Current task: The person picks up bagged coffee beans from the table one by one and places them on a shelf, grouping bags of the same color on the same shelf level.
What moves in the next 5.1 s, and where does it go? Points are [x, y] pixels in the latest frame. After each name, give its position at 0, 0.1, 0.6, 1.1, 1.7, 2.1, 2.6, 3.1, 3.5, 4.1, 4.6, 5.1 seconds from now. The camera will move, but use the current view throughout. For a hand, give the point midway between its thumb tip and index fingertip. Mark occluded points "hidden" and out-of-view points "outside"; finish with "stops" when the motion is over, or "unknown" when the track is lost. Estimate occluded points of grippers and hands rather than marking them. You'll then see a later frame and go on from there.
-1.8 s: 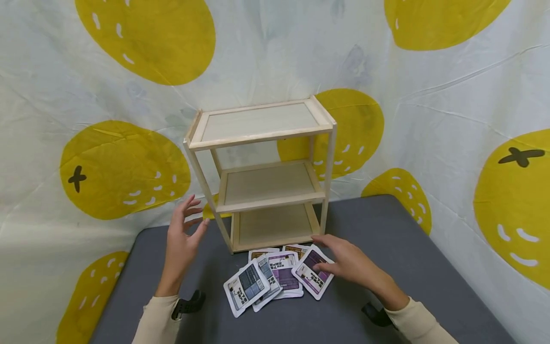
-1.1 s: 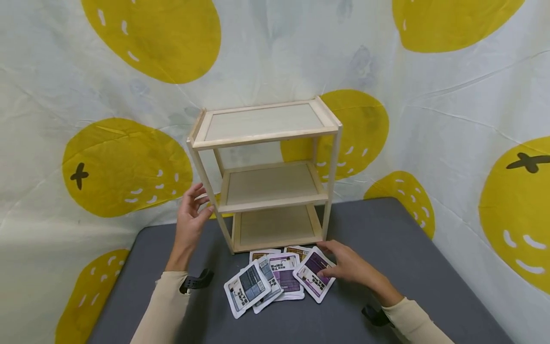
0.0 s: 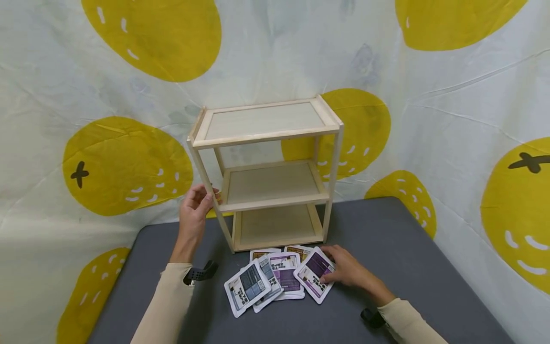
purple and white coffee bag: [316, 274] [317, 274] [318, 270] [317, 267] [316, 268] [316, 264] [314, 255] [312, 245] [311, 236] [310, 216] [303, 192] [301, 162]
right hand: [326, 266] [326, 266] [327, 255] [326, 261] [325, 259] [325, 255] [324, 248] [323, 238] [322, 228] [322, 209] [317, 184] [316, 154]

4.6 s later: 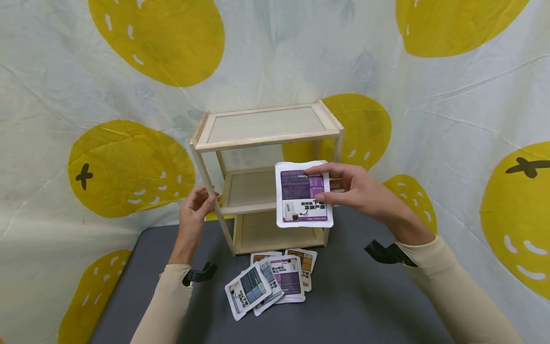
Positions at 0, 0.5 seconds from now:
purple and white coffee bag: [303, 194] [301, 165]
right hand: [318, 187] [316, 157]

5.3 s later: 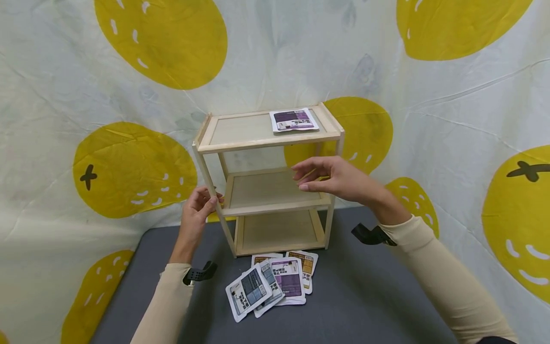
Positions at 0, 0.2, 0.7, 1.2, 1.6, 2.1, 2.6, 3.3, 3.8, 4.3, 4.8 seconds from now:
purple and white coffee bag: [287, 280] [287, 280] [287, 280] [287, 280] [287, 280] [287, 280] [286, 279] [290, 282] [300, 280] [289, 274] [290, 279]
right hand: [303, 182] [302, 190] [302, 209] [301, 230] [299, 244] [297, 264] [294, 271] [294, 266] [304, 260] [306, 257] [296, 265]

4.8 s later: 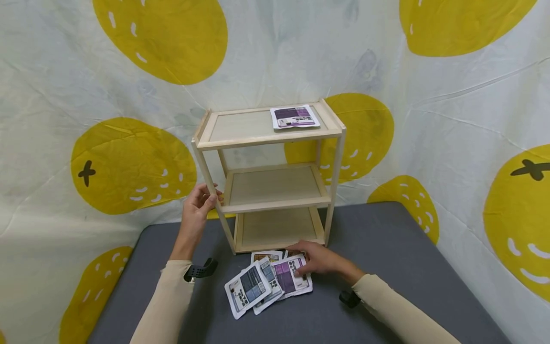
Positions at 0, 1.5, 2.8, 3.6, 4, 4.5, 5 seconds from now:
purple and white coffee bag: [290, 277] [294, 272] [294, 261] [288, 242] [286, 232] [281, 210] [274, 184]
right hand: [296, 263] [296, 269] [300, 253] [296, 236] [296, 225] [294, 201] [290, 176]

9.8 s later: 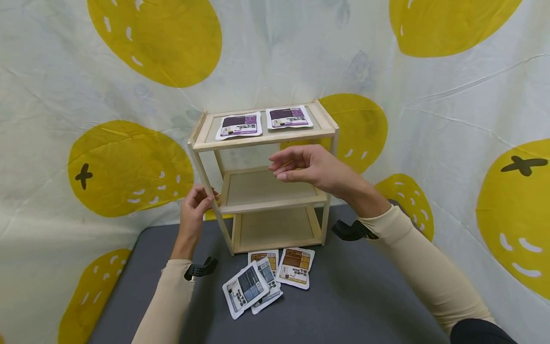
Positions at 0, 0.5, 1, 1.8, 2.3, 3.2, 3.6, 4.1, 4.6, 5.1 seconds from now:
blue-gray and white coffee bag: [246, 290] [246, 290] [246, 290] [246, 290] [245, 290] [244, 292] [253, 292] [271, 288] [280, 285] [283, 284]
right hand: [280, 171] [273, 211] [270, 238] [267, 266] [264, 275] [255, 272] [262, 278] [273, 275] [280, 275] [285, 277]

